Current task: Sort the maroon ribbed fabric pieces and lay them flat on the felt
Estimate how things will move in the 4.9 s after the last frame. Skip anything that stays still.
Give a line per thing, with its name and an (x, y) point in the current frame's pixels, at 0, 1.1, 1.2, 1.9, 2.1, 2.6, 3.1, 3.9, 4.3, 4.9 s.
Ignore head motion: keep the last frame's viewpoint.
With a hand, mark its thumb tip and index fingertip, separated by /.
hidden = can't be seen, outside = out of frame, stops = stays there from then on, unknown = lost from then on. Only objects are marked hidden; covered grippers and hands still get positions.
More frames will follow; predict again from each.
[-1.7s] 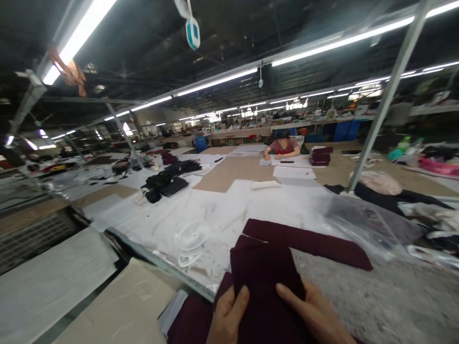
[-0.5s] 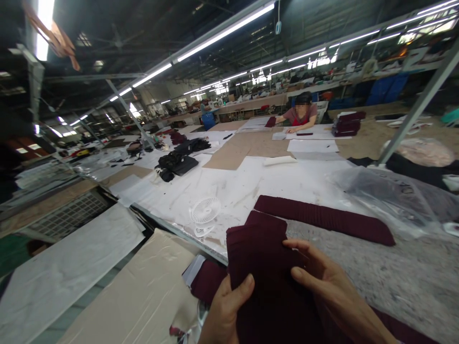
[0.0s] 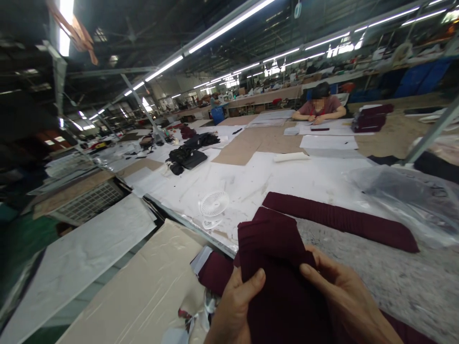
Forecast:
left hand: (264, 269)/(264, 246) (272, 280)/(277, 259) (271, 278)/(276, 259) (266, 277)/(270, 259) (266, 277)/(268, 257) (265, 271)/(269, 255) (266, 273)/(271, 256) (268, 273)/(273, 257) (265, 271)/(270, 257) (266, 269)/(271, 255)
right hand: (299, 265)/(302, 278) (294, 274)/(282, 254) (294, 273)/(282, 255) (300, 269)/(296, 257) (301, 264)/(300, 265) (300, 263)/(304, 278) (298, 258)/(296, 245) (293, 258)/(299, 258) (294, 258)/(293, 261) (289, 254)/(284, 249)

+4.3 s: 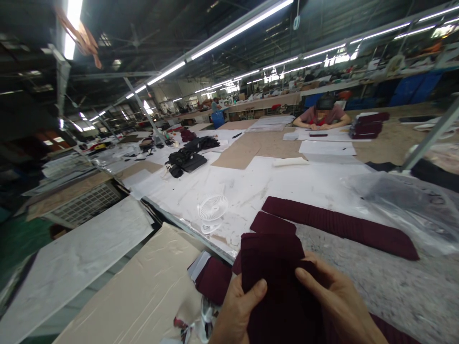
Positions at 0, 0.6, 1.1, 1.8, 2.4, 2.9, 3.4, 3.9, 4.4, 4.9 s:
stack of maroon ribbed fabric pieces: (278, 289) (278, 287) (279, 288) (270, 286) (273, 284) (269, 287) (269, 298) (267, 298) (270, 294) (267, 286)
left hand: (267, 280)/(271, 265) (267, 278)/(272, 263) (266, 275)/(272, 264) (258, 271)/(264, 260) (258, 273)/(266, 260) (252, 273)/(256, 267) (249, 284)/(253, 281) (251, 283)/(258, 284) (252, 276)/(258, 268) (248, 267)/(254, 258)
right hand: (296, 267)/(295, 269) (291, 262)/(285, 256) (289, 263)/(285, 251) (285, 271)/(276, 254) (283, 258)/(277, 250) (299, 251)/(290, 241) (297, 273)/(292, 267) (293, 271)/(302, 286) (298, 260)/(290, 260) (279, 276)/(271, 265)

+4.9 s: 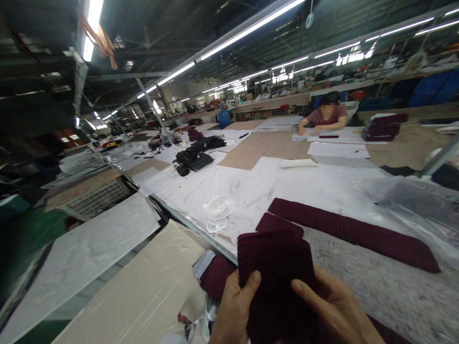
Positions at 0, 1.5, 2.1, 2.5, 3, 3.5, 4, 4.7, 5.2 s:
stack of maroon ribbed fabric pieces: (277, 289) (277, 279) (275, 281) (275, 280) (280, 295) (277, 299) (279, 299) (282, 300) (264, 284)
left hand: (258, 268)/(263, 260) (250, 260)/(260, 256) (257, 268)/(262, 255) (248, 269)/(261, 255) (269, 290)/(278, 274) (268, 292)/(278, 281) (268, 292)/(278, 283) (271, 294)/(280, 281) (252, 270)/(256, 263)
right hand: (290, 279)/(281, 268) (296, 277)/(287, 280) (286, 266)/(280, 247) (285, 267)/(278, 247) (297, 260)/(283, 258) (297, 265)/(296, 280) (298, 273)/(309, 287) (300, 279)/(291, 265) (293, 290)/(271, 264)

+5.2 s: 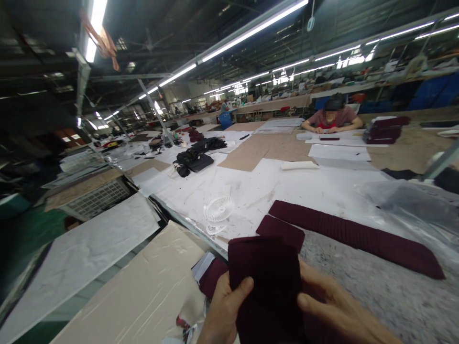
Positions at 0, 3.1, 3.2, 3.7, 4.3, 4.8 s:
stack of maroon ribbed fabric pieces: (266, 290) (274, 272) (273, 277) (273, 281) (274, 283) (274, 285)
left hand: (254, 275)/(258, 268) (243, 260)/(249, 250) (248, 265)/(252, 256) (251, 275)/(254, 262) (234, 279)/(256, 263) (261, 288)/(260, 261)
right hand: (295, 297)/(273, 270) (304, 266)/(284, 266) (287, 272)/(275, 266) (287, 266)/(279, 243) (288, 267)/(278, 244) (285, 272)/(275, 258)

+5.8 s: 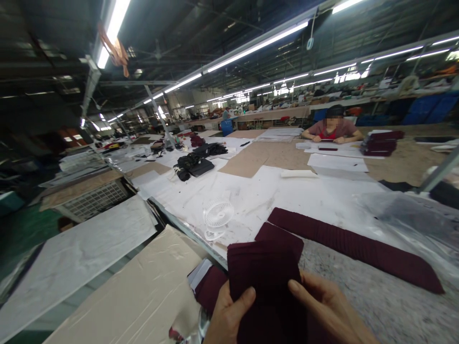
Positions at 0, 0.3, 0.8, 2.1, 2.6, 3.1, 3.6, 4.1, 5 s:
left hand: (251, 287)/(253, 268) (250, 285)/(251, 263) (254, 292)/(257, 273) (251, 287)/(255, 270) (220, 256)/(247, 251) (223, 256)/(242, 252) stops
right hand: (287, 282)/(273, 283) (284, 285)/(271, 281) (284, 283)/(273, 276) (283, 286)/(274, 276) (281, 290)/(274, 286) (281, 294)/(283, 304) (281, 294)/(285, 305) (282, 290)/(281, 298) (282, 287)/(275, 283)

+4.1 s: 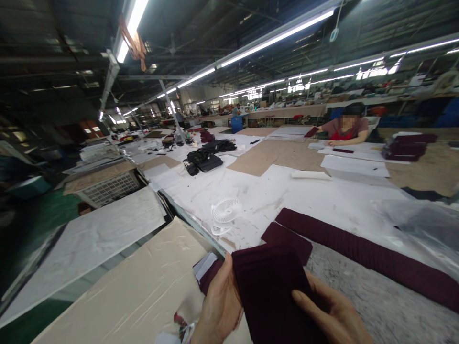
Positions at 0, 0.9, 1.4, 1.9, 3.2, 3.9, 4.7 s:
stack of maroon ribbed fabric pieces: (275, 295) (275, 297) (278, 300) (315, 293) outside outside outside
left hand: (231, 251)/(254, 247) (234, 253)/(253, 246) (273, 292)/(264, 261) (299, 281)/(293, 263) (304, 259)/(303, 244) stops
right hand: (292, 291)/(290, 299) (292, 287)/(285, 282) (292, 282)/(295, 288) (339, 283)/(328, 279) (429, 263)/(433, 265) (427, 267)/(429, 269) (428, 269)/(429, 266)

